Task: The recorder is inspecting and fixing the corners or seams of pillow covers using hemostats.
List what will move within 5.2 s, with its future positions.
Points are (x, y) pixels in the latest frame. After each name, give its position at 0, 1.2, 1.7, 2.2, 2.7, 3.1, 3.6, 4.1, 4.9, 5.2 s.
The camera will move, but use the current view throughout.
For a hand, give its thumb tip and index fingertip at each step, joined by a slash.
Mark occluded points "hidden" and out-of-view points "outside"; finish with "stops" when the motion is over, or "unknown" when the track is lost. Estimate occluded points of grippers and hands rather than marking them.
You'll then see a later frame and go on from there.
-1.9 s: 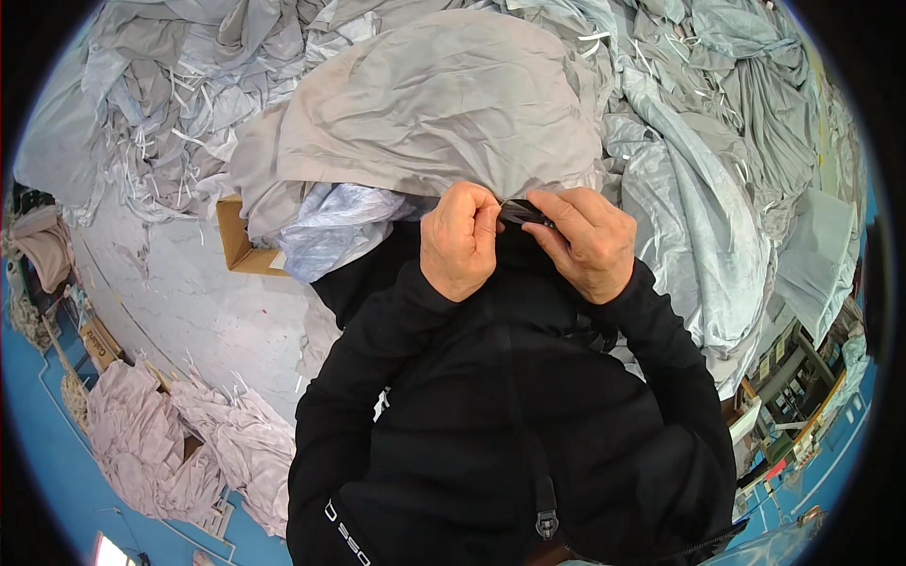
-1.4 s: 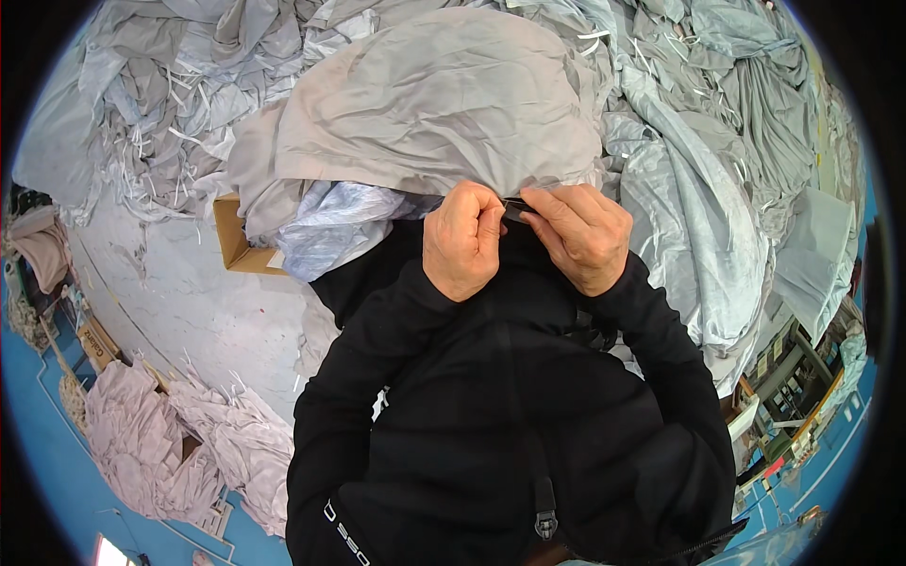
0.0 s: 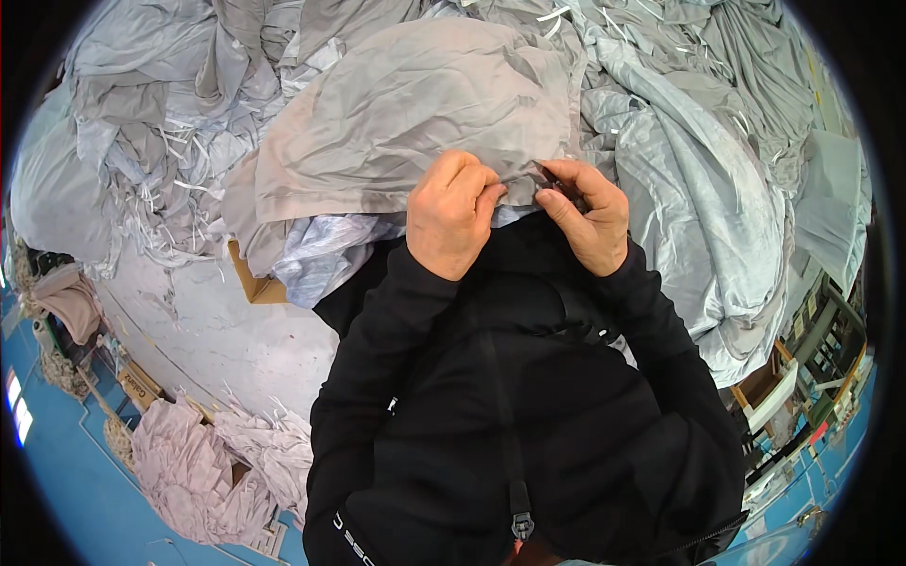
black thread snips: (558, 184) (509, 201) (596, 169) (584, 169) (567, 188) (535, 205) (512, 201) (511, 196) (560, 177) (546, 171)
left hand: (494, 186)/(491, 176) (487, 202)/(482, 204) (197, 287)/(199, 291) (341, 200)/(328, 188) (488, 195)/(487, 186) (470, 200)/(472, 198) (473, 210)/(473, 211) (465, 216)/(465, 214) (444, 206)/(442, 188) (516, 185)/(509, 174)
right hand: (540, 196)/(543, 167) (518, 213)/(519, 189) (578, 174)/(584, 151) (570, 176)/(575, 151) (546, 194)/(552, 166) (527, 215)/(532, 184) (517, 210)/(512, 181) (516, 206)/(514, 183) (537, 189)/(543, 157) (528, 178)/(535, 167)

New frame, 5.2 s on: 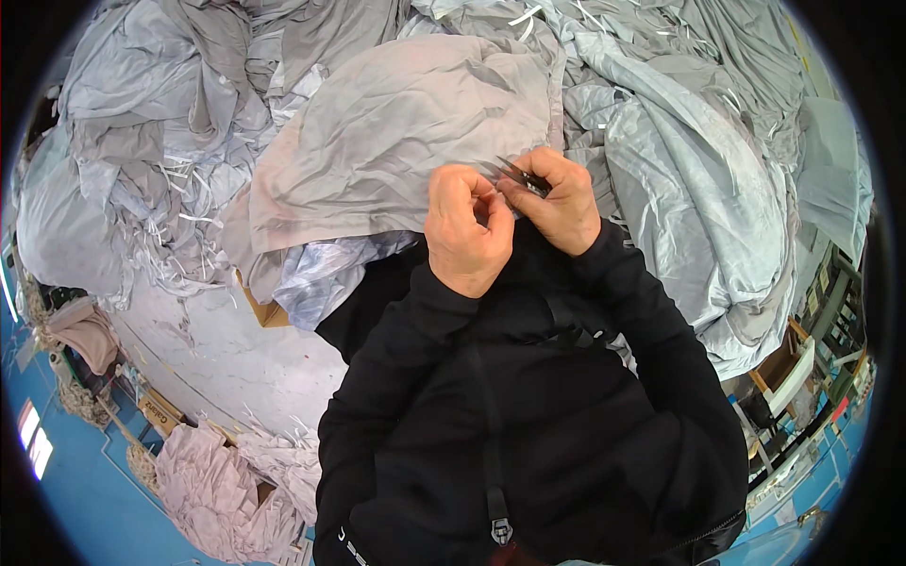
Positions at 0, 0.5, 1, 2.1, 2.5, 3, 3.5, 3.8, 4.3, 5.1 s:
black thread snips: (525, 178) (548, 177) (543, 181) (526, 196) (519, 198) (544, 191) (534, 196) (517, 202) (504, 201) (515, 192)
light gray pillow cover: (415, 137) (420, 133) stops
left hand: (494, 196)/(484, 187) (506, 191)/(504, 180) (485, 184)/(478, 188) (485, 185)/(478, 186) (480, 188)/(476, 187) (486, 192)/(496, 176) (478, 192)/(478, 199) (468, 196)/(472, 194) (469, 199)/(471, 196) (445, 207)/(445, 202)
right hand: (508, 187)/(514, 175) (520, 184)/(526, 188) (537, 193)/(538, 166) (528, 209)/(529, 181) (520, 207)/(520, 183) (535, 202)/(539, 174) (529, 207)/(532, 177) (524, 213)/(524, 185) (520, 213)/(519, 190) (527, 203)/(530, 179)

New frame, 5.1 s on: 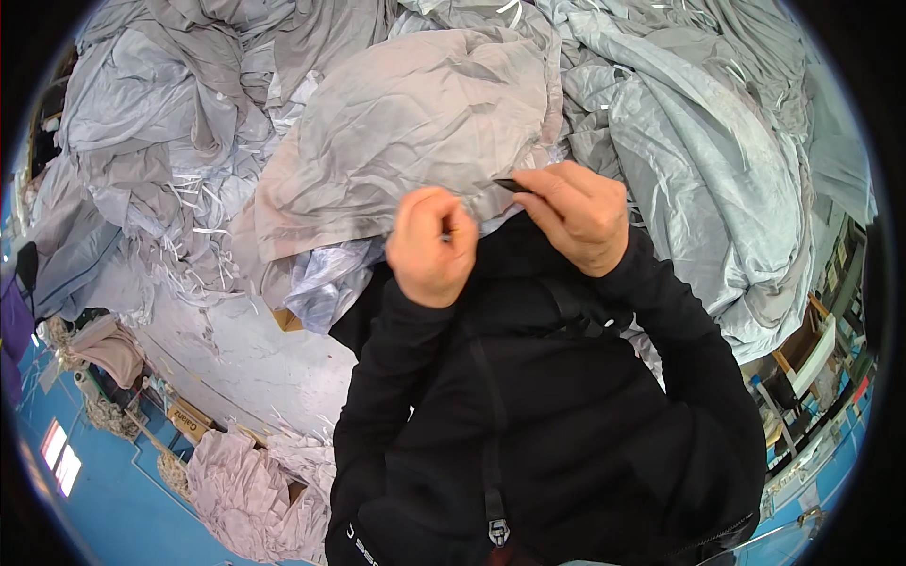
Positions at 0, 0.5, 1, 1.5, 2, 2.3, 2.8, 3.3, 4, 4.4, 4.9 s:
black thread snips: (512, 185) (544, 170) (533, 165) (541, 172) (512, 196) (501, 198) (498, 196) (563, 168) (526, 170) (550, 153) (556, 159)
left hand: (444, 206)/(442, 202) (245, 311)/(224, 315) (496, 184)/(492, 165) (484, 183)/(482, 186) (477, 189)/(471, 199) (475, 189)/(468, 202) (471, 188)/(471, 199) (311, 256)/(321, 257) (460, 215)/(458, 201) (496, 195)/(492, 182) (507, 179)/(501, 169)
right hand: (526, 196)/(525, 171) (520, 185)/(513, 155) (514, 178)/(518, 180) (528, 185)/(525, 174) (525, 207)/(521, 180) (517, 208)/(512, 186) (516, 205)/(511, 184) (546, 176)/(545, 151) (510, 188)/(503, 167) (525, 161)/(527, 162) (533, 167)/(532, 166)

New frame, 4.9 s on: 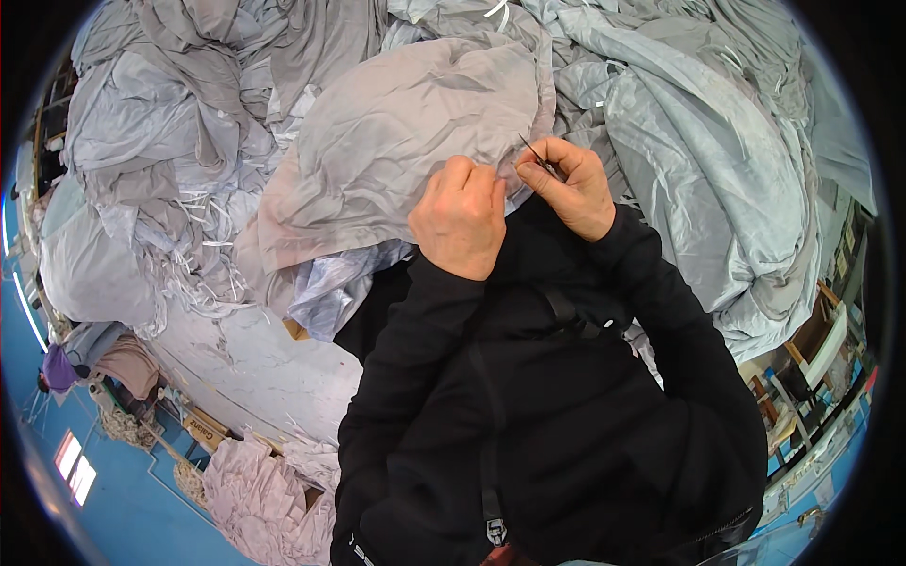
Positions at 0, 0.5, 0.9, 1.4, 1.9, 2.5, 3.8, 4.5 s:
black thread snips: (544, 161) (525, 183) (502, 195) (502, 191) (519, 179) (510, 169) (493, 185) (536, 169)
left hand: (497, 185)/(489, 175) (471, 183)/(464, 190) (467, 185)/(460, 195) (460, 189)/(455, 197) (217, 357)/(197, 368) (483, 212)/(484, 196) (478, 212)/(479, 193) (489, 205)/(481, 195)
right hand: (521, 171)/(521, 170) (521, 197)/(516, 167) (512, 204)/(507, 182) (512, 200)/(507, 179) (504, 195)/(509, 170) (501, 177)/(507, 175) (503, 185)/(496, 170) (521, 173)/(524, 156)

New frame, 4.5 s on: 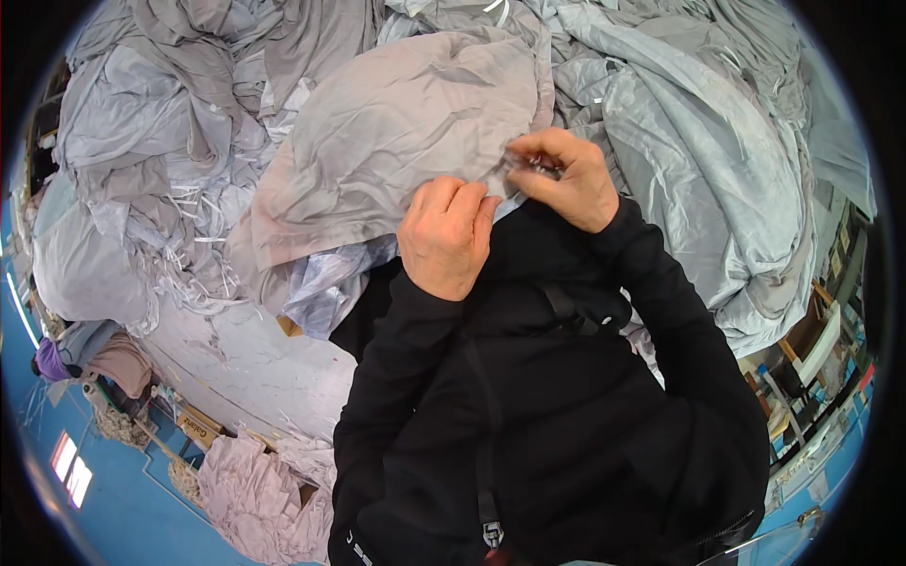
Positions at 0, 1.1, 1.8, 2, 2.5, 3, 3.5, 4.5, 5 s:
black thread snips: (537, 166) (538, 170) (510, 186) (508, 185) (545, 157) (567, 153) (563, 164) (387, 205) (391, 215)
light gray pillow cover: (409, 134) (407, 135) (407, 133) (407, 134) (408, 140) (408, 140) (408, 140) (389, 132) (384, 134)
left hand: (489, 202)/(481, 192) (491, 182)/(487, 184) (474, 181)/(467, 185) (474, 179)/(467, 185) (422, 198)/(421, 203) (227, 372)/(224, 379) (297, 286)/(280, 273) (375, 228)/(376, 215) (376, 228)/(380, 219)
right hand: (522, 169)/(524, 152) (527, 185)/(524, 167) (519, 198)/(513, 171) (517, 197)/(512, 171) (538, 172)/(538, 147) (546, 162)/(544, 139) (542, 178)/(533, 142) (382, 220)/(375, 207) (388, 224)/(385, 212)

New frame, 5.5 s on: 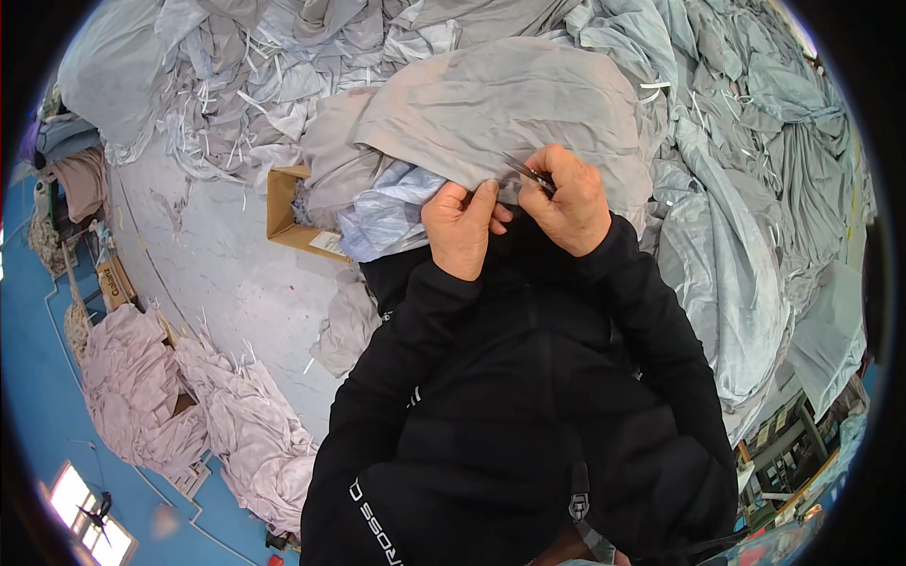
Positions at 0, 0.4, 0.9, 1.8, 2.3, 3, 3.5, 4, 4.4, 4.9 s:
black thread snips: (537, 177) (546, 187) (541, 193) (538, 195) (538, 192) (539, 195) (539, 198) (538, 197) (539, 194) (606, 210)
right hand: (530, 180)/(537, 167) (538, 196)/(539, 168) (538, 202)/(535, 175) (540, 201)/(536, 180) (542, 201)/(538, 179) (543, 204)/(540, 184) (544, 206)/(539, 186) (544, 204)/(540, 186) (543, 202)/(538, 183) (582, 221)/(594, 193)

